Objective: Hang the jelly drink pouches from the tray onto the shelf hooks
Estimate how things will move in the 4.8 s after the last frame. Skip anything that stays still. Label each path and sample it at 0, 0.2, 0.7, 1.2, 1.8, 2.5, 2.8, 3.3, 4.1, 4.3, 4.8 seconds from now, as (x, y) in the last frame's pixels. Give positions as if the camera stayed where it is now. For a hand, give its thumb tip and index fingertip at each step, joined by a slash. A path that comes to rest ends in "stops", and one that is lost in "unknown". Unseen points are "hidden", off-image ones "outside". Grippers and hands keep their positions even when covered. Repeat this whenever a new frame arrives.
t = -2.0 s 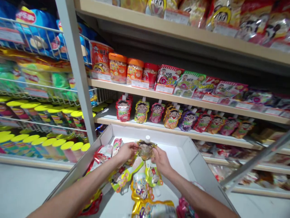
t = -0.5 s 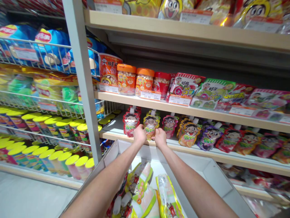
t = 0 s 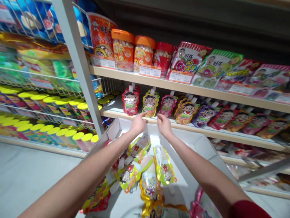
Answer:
yellow-green jelly drink pouch: (164, 166) (162, 162) (162, 164) (166, 158) (161, 145) (149, 112) (148, 108) (149, 103) stops
yellow-green jelly drink pouch: (139, 146) (139, 146) (139, 146) (139, 146) (139, 146) (139, 146) (139, 146) (139, 146) (143, 146) (142, 146) (147, 138)
left hand: (145, 119)/(147, 113) (151, 141)/(156, 136) (154, 162)/(159, 160) (158, 158)/(159, 160) (155, 144)/(154, 146) (143, 112)/(143, 113) (141, 107)/(142, 108) (143, 109)/(142, 105) (138, 148)/(139, 147) (137, 147)/(140, 145) (140, 141)/(143, 141)
right hand: (158, 119)/(156, 114) (165, 143)/(160, 138) (171, 161)/(166, 155) (171, 155)/(169, 151) (170, 150)/(167, 150) (155, 115)/(156, 116) (152, 108)/(154, 110) (154, 108)/(155, 106) (151, 150)/(145, 145) (148, 148)/(144, 147) (155, 136)/(154, 137)

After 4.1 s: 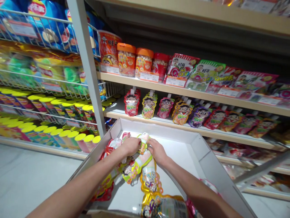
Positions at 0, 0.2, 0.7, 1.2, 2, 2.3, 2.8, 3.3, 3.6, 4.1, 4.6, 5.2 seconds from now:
yellow-green jelly drink pouch: (143, 144) (142, 144) (147, 136) (147, 130) (147, 110) (147, 107) stops
yellow-green jelly drink pouch: (136, 167) (136, 167) (136, 167) (136, 167) (136, 167) (136, 167) (136, 167) (134, 167) (133, 170) (148, 167) (156, 158) (164, 145)
left hand: (139, 145)/(140, 145) (138, 144)/(140, 143) (140, 139)/(143, 138) (140, 128)/(140, 131) (140, 110)/(141, 111) (141, 109)/(142, 109) (144, 113)/(142, 108) (143, 151)/(145, 146) (145, 150)/(145, 147) (159, 145)/(153, 148) (158, 147)/(158, 149) (157, 143)/(157, 145)
right hand: (150, 148)/(145, 143) (148, 146)/(144, 145) (154, 135)/(153, 135) (154, 129)/(155, 130) (152, 110)/(153, 111) (152, 108)/(153, 110) (154, 113)/(155, 111) (152, 166)/(147, 158) (151, 170)/(147, 157) (162, 173)/(157, 156) (166, 158)/(159, 149) (169, 145)/(164, 151)

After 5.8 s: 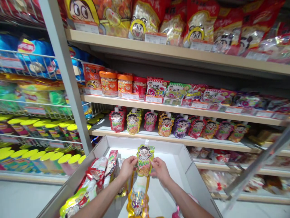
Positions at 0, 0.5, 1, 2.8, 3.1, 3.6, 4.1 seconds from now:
yellow-green jelly drink pouch: (145, 160) (138, 149) (130, 128) (133, 122) stops
orange jelly drink pouch: (139, 197) (139, 197) (139, 197) (139, 196) (139, 195) (139, 195) (142, 172)
left hand: (139, 158)/(138, 161) (132, 150)/(133, 151) (124, 132)/(126, 132) (133, 182)/(138, 179) (134, 183)/(141, 177) (131, 185)/(142, 174) (135, 181)/(142, 172)
right hand: (150, 161)/(152, 164) (144, 150)/(146, 151) (137, 132)/(137, 133) (150, 188)/(142, 179) (149, 192)/(141, 180) (148, 185)/(141, 177) (151, 168)/(147, 164)

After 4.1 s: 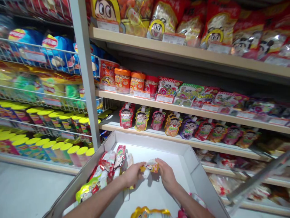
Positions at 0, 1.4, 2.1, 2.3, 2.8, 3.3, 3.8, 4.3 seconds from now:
orange jelly drink pouch: (149, 168) (161, 152) (176, 128) (175, 126) stops
orange jelly drink pouch: (151, 213) (151, 213) (151, 213) (151, 213) (151, 213) outside (140, 184) (140, 183)
pink jelly drink pouch: (193, 206) (193, 206) (193, 206) (193, 206) (193, 206) outside (169, 172) (166, 158)
left hand: (143, 175)/(150, 167) (154, 154)/(154, 157) (168, 131)/(169, 131) (168, 128)/(169, 129) (169, 144)/(169, 141) outside/(170, 203) (146, 170)/(150, 160) (158, 150)/(159, 150)
right hand: (158, 165)/(154, 161) (166, 154)/(165, 158) (180, 131)/(178, 133) (179, 129)/(177, 131) (181, 142)/(179, 138) outside/(181, 202) (174, 175)/(166, 169) (168, 153)/(164, 150)

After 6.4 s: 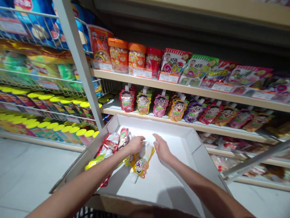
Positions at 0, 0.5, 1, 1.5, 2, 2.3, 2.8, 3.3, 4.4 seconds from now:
orange jelly drink pouch: (142, 160) (142, 159) (140, 158) (149, 146) (152, 141) (152, 141) (161, 132) (177, 112) (210, 121)
left hand: (143, 143)/(146, 141) (140, 148)/(143, 146) (138, 146)/(142, 141) (144, 145)/(147, 143) (146, 140)/(146, 143) (148, 141)/(146, 145) (155, 133)/(154, 135) (170, 114)/(171, 115) (201, 122)/(203, 122)
right hand: (156, 143)/(152, 135) (152, 166)/(146, 154) (150, 164)/(146, 150) (156, 149)/(151, 145) (157, 140)/(154, 141) (158, 138)/(154, 140) (168, 130)/(164, 130) (184, 112)/(180, 112) (220, 121)/(214, 122)

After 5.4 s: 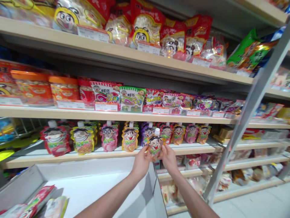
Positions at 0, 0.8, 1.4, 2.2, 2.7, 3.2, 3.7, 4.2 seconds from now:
orange jelly drink pouch: (155, 145) (130, 138) stops
yellow-green jelly drink pouch: (56, 208) (56, 208) (56, 208) outside outside outside (50, 217) outside
left hand: (151, 153)/(151, 146) (126, 145)/(125, 139) (64, 195)/(72, 182) outside/(53, 212) unknown
right hand: (162, 146)/(159, 148) (137, 138)/(134, 140) (108, 180)/(108, 169) outside outside outside (65, 203)/(62, 199) (77, 197)/(75, 200)

